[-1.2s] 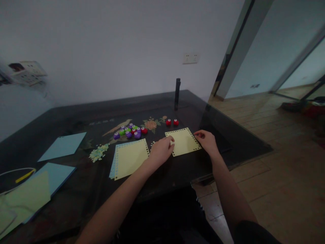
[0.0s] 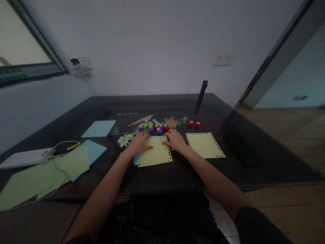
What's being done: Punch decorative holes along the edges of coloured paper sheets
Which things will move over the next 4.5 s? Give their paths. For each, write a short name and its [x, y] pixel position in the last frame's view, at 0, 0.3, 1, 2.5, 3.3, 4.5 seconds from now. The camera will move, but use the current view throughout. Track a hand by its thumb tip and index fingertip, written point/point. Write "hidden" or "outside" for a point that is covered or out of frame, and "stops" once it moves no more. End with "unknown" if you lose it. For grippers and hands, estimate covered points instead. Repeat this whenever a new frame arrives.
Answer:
yellow punched paper sheet: [154, 150] [154, 150] [160, 137] [139, 117] [150, 120] [166, 123]
purple craft punch: [159, 130] [159, 130] hidden [159, 131] [175, 135] [181, 136]
left hand: [152, 147]/[150, 137] [152, 147]/[151, 137] [153, 136]/[153, 132] [145, 127]/[144, 126] [155, 132]/[155, 129] [167, 139]/[167, 138]
right hand: [163, 143]/[165, 136] [165, 138]/[164, 136] [173, 126]/[175, 126] [161, 130]/[161, 128] [171, 137]/[172, 132] [180, 138]/[182, 136]

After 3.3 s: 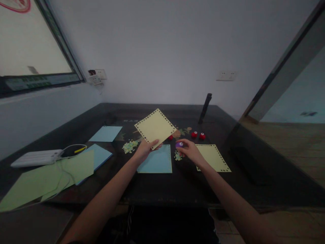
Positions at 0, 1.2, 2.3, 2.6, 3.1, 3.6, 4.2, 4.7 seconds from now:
yellow punched paper sheet: [156, 128] [170, 132] [172, 135] stops
purple craft punch: [179, 145] [186, 146] stops
left hand: [159, 140]/[159, 138] [171, 148]/[171, 147] [172, 150]/[172, 148] [172, 150]/[172, 146] [172, 150]/[172, 148] [172, 150]/[173, 150] [172, 150]/[172, 147] [173, 150]/[173, 150]
right hand: [176, 147]/[176, 142] [184, 148]/[187, 146] stops

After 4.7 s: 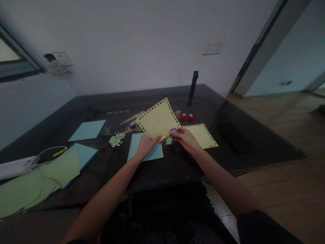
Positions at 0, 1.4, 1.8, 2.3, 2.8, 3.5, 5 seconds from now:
right hand: [170, 132]/[174, 132] [170, 131]/[174, 131] [171, 131]/[174, 131] [171, 131]/[174, 131] [171, 131]/[174, 130] [171, 131]/[173, 131] [175, 126]/[170, 133]

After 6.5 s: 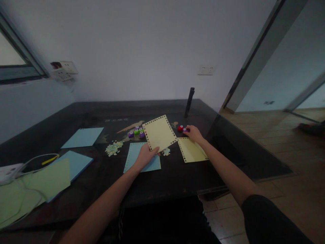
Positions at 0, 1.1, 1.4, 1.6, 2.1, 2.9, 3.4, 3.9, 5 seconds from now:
yellow punched paper sheet: [159, 134] [171, 137] [181, 136] [192, 138] [194, 148] [194, 149] [194, 149] [197, 148] [197, 148]
blue punched paper sheet: [136, 156] [136, 156] [136, 156] [136, 156] [136, 156] [136, 156] [136, 156] [144, 156] [144, 155]
left hand: [159, 147]/[160, 146] [159, 144]/[156, 140] [170, 141]/[168, 138] [180, 143]/[180, 142] [182, 151]/[183, 147] [182, 150]/[183, 149] [181, 147]/[183, 145] [139, 148]/[139, 142] [137, 145]/[137, 141]
right hand: [184, 132]/[185, 131] [184, 133]/[186, 132] [196, 132]/[196, 129] [205, 134]/[206, 130] [205, 143]/[204, 141] [205, 145]/[203, 143] [204, 142]/[203, 142] [155, 146]/[154, 142] [154, 145]/[154, 139]

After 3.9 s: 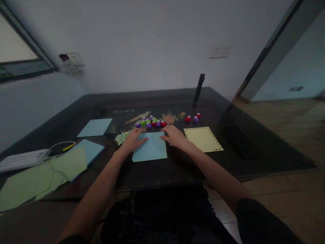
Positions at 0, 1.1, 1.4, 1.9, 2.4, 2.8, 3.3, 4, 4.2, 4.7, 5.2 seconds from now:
blue punched paper sheet: [151, 146] [151, 145] [151, 142] [156, 128] [157, 127] [165, 120] [179, 115] [181, 113] [182, 112] [181, 115] [179, 111]
green craft punch: [143, 123] [143, 123] [143, 123] [143, 123] [143, 123] [143, 123] [143, 123] [140, 120] [152, 119] [168, 131] [170, 131]
left hand: [146, 138]/[146, 132] [144, 135]/[144, 132] [144, 132]/[142, 128] [147, 133]/[148, 134] [148, 133]/[148, 134] [146, 131]/[147, 135] [140, 123]/[141, 121] [144, 121]/[141, 118] [155, 122]/[152, 116] [167, 129]/[168, 129] [170, 131]/[170, 129]
right hand: [161, 137]/[161, 133] [161, 135]/[161, 129] [160, 136]/[160, 134] [166, 125]/[165, 124] [164, 135]/[164, 133] [171, 128]/[172, 129] [181, 127]/[182, 127] [180, 126]/[181, 127] [180, 126]/[181, 124] [179, 125]/[179, 125] [177, 127]/[178, 125]

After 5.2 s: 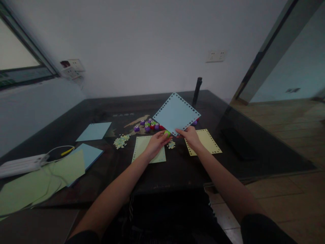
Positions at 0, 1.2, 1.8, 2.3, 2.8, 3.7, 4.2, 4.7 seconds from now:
right hand: [175, 130]/[176, 128] [174, 131]/[175, 131] [172, 133]/[174, 134] stops

